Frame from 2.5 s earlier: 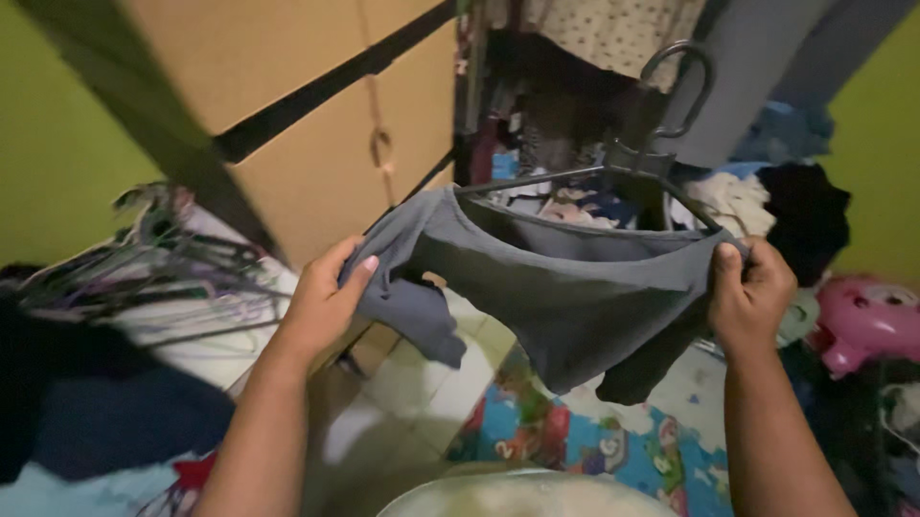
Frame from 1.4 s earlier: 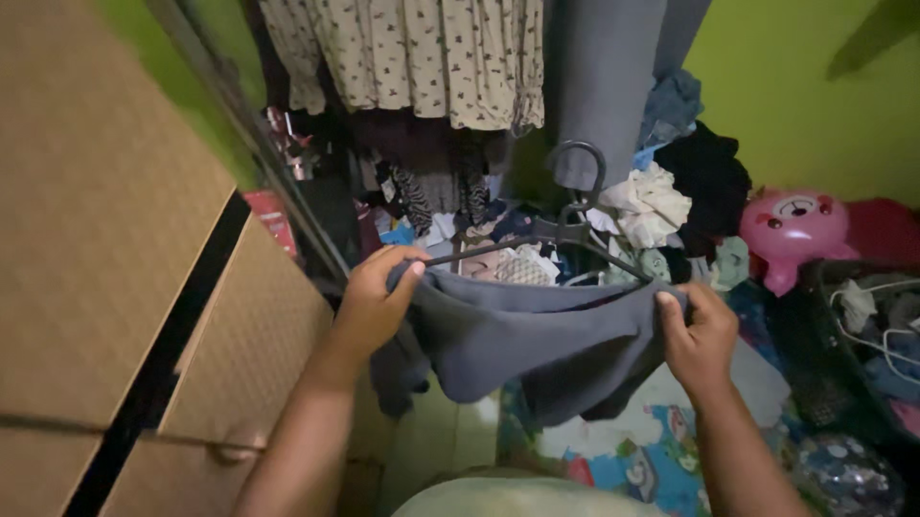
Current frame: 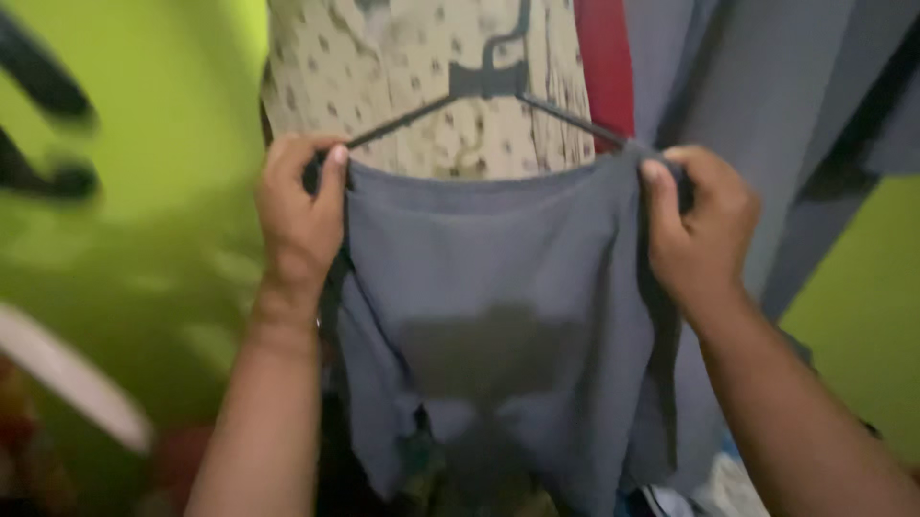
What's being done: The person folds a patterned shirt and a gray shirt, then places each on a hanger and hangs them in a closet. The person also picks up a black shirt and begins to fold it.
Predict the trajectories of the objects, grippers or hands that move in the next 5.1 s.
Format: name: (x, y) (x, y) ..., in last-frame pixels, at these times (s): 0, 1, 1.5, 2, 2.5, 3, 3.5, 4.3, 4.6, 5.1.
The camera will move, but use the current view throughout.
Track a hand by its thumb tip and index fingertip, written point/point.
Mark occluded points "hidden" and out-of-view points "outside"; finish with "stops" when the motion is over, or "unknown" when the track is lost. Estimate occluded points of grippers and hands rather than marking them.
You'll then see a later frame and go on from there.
gray shirt: (496, 330) (455, 182) (521, 144) (521, 144) (521, 144) hidden hidden hidden hidden hidden
black plastic hanger: (489, 82) outside hidden hidden hidden hidden hidden hidden hidden hidden
left hand: (338, 151)/(337, 143) (335, 62)/(285, 15) (441, 214)/(434, 188) (420, 410)/(421, 402) outside unknown
right hand: (652, 166)/(662, 172) outside (506, 219)/(511, 185) (435, 439)/(430, 401) outside unknown

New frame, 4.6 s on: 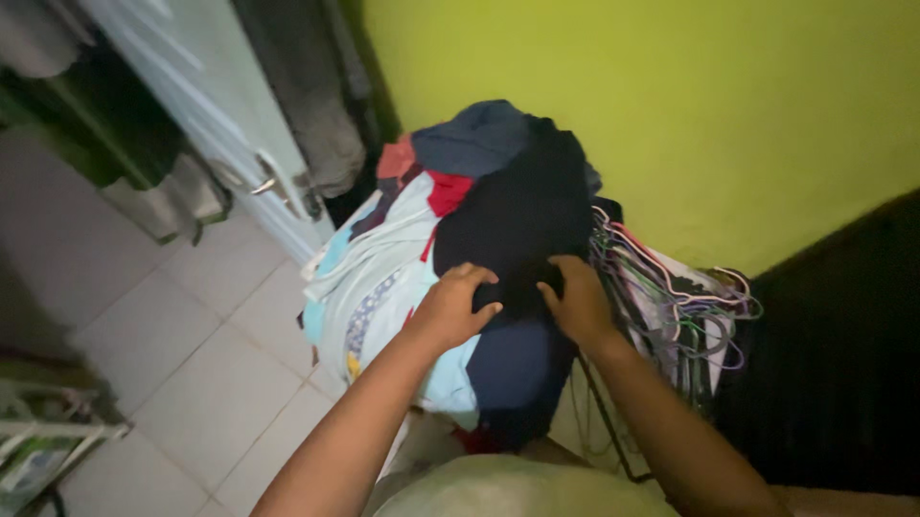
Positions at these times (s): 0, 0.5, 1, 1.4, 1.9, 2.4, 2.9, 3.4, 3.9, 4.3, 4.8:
black shirt: (517, 223) (523, 227) (534, 234) (541, 182) (594, 148) (510, 253) (516, 247) (520, 230) (513, 225) (511, 215) (543, 171)
left hand: (495, 308)/(491, 282) (494, 259)/(495, 254) (468, 177)/(474, 176) outside/(440, 4) outside (440, 97)/(437, 82) (481, 314)/(487, 315) (494, 312)/(494, 285) (511, 317)/(517, 292) (483, 267)/(491, 251) (365, 70)/(384, 20)
right hand: (543, 284)/(553, 260) (576, 283)/(582, 279) (632, 272)/(628, 275) (624, 232)/(653, 220) (820, 326)/(836, 283) (457, 343)/(460, 302) (512, 368)/(519, 348) (506, 328)/(513, 327) (537, 313)/(543, 289) (563, 333)/(555, 294) (795, 179)/(810, 125)

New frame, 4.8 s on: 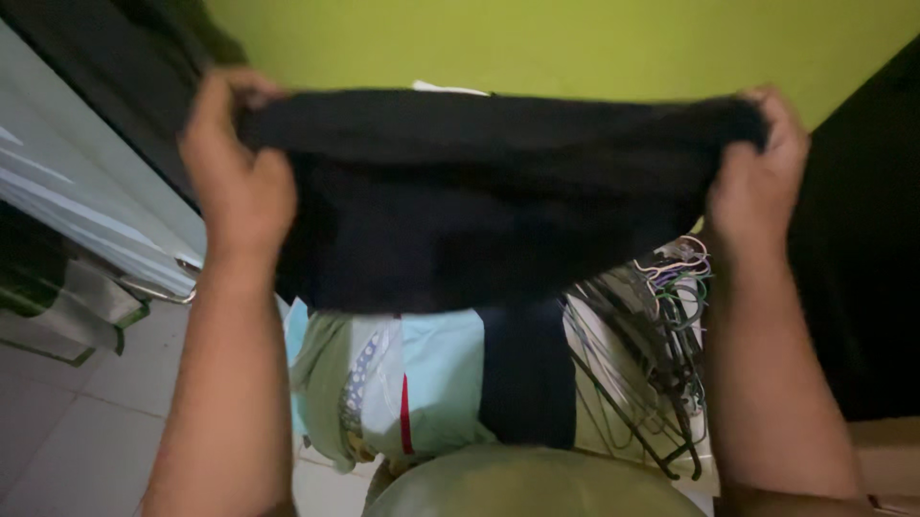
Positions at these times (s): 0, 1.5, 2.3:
black shirt: (482, 194) (451, 265) (458, 264)
left hand: (277, 155)/(285, 103) (458, 369)/(486, 326) (446, 328)/(422, 296)
right hand: (708, 150)/(707, 101) (457, 278)/(454, 270) (487, 219)/(493, 186)

